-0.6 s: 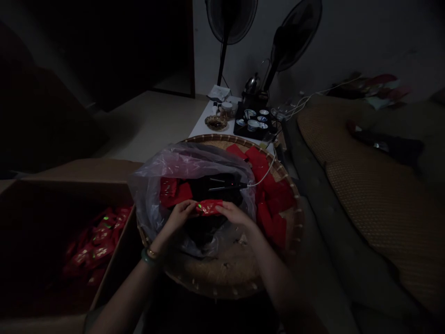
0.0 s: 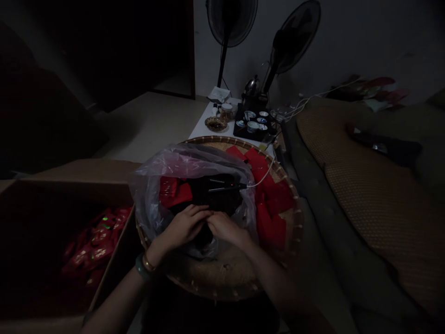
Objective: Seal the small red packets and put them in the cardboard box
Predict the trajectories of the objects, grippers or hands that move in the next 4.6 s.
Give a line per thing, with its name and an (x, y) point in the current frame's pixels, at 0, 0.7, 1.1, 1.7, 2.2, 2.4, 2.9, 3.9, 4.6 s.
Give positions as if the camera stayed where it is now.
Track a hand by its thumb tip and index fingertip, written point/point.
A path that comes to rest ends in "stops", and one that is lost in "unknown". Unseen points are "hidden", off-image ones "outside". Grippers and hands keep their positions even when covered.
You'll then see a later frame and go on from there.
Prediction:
handful of dark tea leaves: hidden hidden hidden hidden (217, 209) (217, 211) (222, 209) (219, 210) (202, 205)
left hand: (204, 222)/(213, 214) (191, 213)/(196, 209) (191, 210)/(197, 208) (190, 208)/(196, 205) (189, 209)/(196, 204) (190, 208)/(196, 204) (192, 209)/(199, 205) stops
right hand: (210, 223)/(205, 226) (210, 217)/(200, 215) (219, 224)/(208, 204) (214, 221)/(205, 212) (216, 212)/(216, 204) (220, 205)/(218, 201) (221, 202)/(217, 199) (223, 202)/(217, 202) (205, 212)/(195, 203)

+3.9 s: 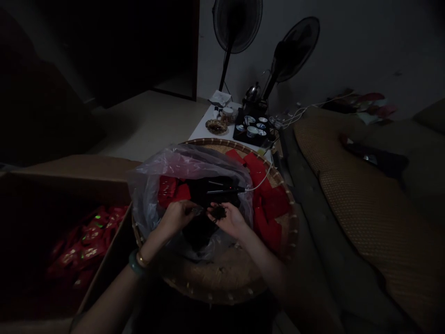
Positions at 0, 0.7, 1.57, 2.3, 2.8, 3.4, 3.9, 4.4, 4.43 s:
handful of dark tea leaves: (218, 212) (201, 206) hidden hidden hidden hidden hidden hidden hidden
left hand: (193, 211)/(201, 208) (191, 213)/(197, 208) (193, 214)/(201, 205) (192, 213)/(197, 196) (192, 214)/(196, 194) (194, 214)/(197, 196) (198, 211)/(199, 197) (191, 202)/(190, 193) (190, 201)/(188, 193)
right hand: (221, 205)/(216, 204) (204, 213)/(194, 204) (203, 212)/(197, 204) (204, 210)/(194, 204) (205, 220)/(199, 216) (214, 211)/(209, 209) (205, 221)/(200, 209) (207, 220)/(202, 217) (207, 219)/(202, 217)

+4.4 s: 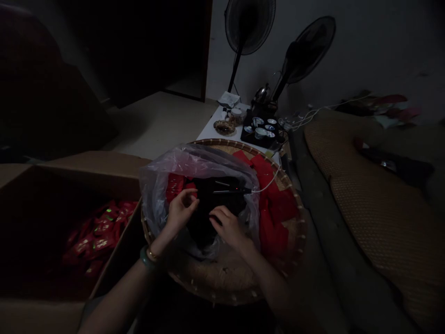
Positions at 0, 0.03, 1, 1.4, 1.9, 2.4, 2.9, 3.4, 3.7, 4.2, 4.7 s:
left hand: (198, 200)/(197, 192) (197, 199)/(195, 191) (209, 218)/(211, 207) (214, 212)/(210, 213) (216, 220)/(215, 215) (210, 219)/(213, 209) (200, 209)/(203, 207) (200, 208)/(205, 204) stops
right hand: (213, 218)/(208, 216) (213, 218)/(208, 215) (218, 215)/(211, 210) (218, 211)/(220, 213) (222, 210)/(221, 199) (215, 218)/(212, 217) (207, 223)/(203, 217) (237, 211)/(235, 206) (236, 207)/(233, 205) (236, 210)/(231, 208) (226, 209)/(224, 203)

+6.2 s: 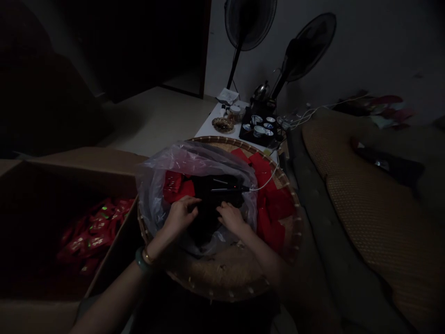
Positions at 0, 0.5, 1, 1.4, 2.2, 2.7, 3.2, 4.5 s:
left hand: (195, 208)/(202, 201) (194, 208)/(202, 201) (195, 208)/(203, 201) (197, 209)/(204, 201) (210, 214)/(209, 213) (218, 225)/(214, 220) (216, 217)/(211, 213) (217, 227)/(213, 223)
right hand: (221, 219)/(218, 213) (220, 211)/(218, 209) (217, 210)/(216, 207) (206, 208)/(203, 201) (213, 205)/(211, 197) (207, 203)/(209, 201) (223, 190)/(222, 184) (210, 209)/(210, 209)

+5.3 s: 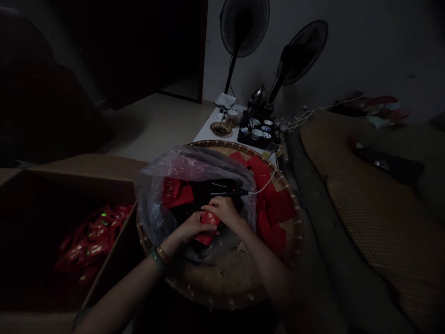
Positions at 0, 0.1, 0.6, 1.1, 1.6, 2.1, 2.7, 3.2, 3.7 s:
small red foil packet: (207, 227) (208, 225) (204, 215) (215, 208) (218, 210) (219, 211) (217, 211) (217, 210) (219, 213)
left hand: (218, 229)/(217, 223) (218, 226)/(217, 221) (213, 218)/(211, 210) (225, 209)/(221, 204) (227, 209)/(223, 205) (227, 210)/(223, 206) (226, 210)/(222, 207) (226, 210)/(222, 207) (229, 215)/(225, 211)
right hand: (202, 205)/(208, 210) (207, 200)/(210, 205) (226, 196)/(223, 183) (224, 191)/(223, 187) (220, 195)/(223, 192) (219, 196)/(224, 194) (220, 194)/(224, 192) (220, 192)/(223, 190) (214, 196)/(217, 195)

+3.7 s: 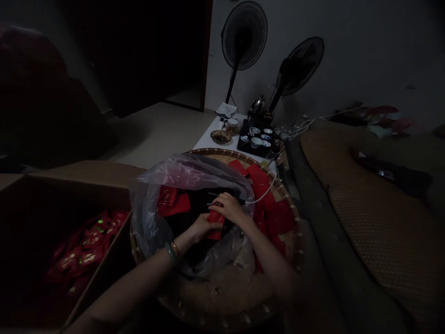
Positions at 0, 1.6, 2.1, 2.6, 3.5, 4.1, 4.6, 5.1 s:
small red foil packet: (182, 203) (182, 203) (184, 204) (211, 224) (211, 228) (207, 224) (207, 230) (206, 236)
left hand: (225, 226)/(222, 221) (222, 242)/(227, 230) unknown
right hand: (211, 205)/(214, 205) (187, 208)/(182, 200) (188, 209)/(186, 209) (230, 217)/(221, 216) (215, 222)/(212, 223) (212, 224)/(206, 222) (214, 224)/(205, 227) (207, 232)/(200, 233)

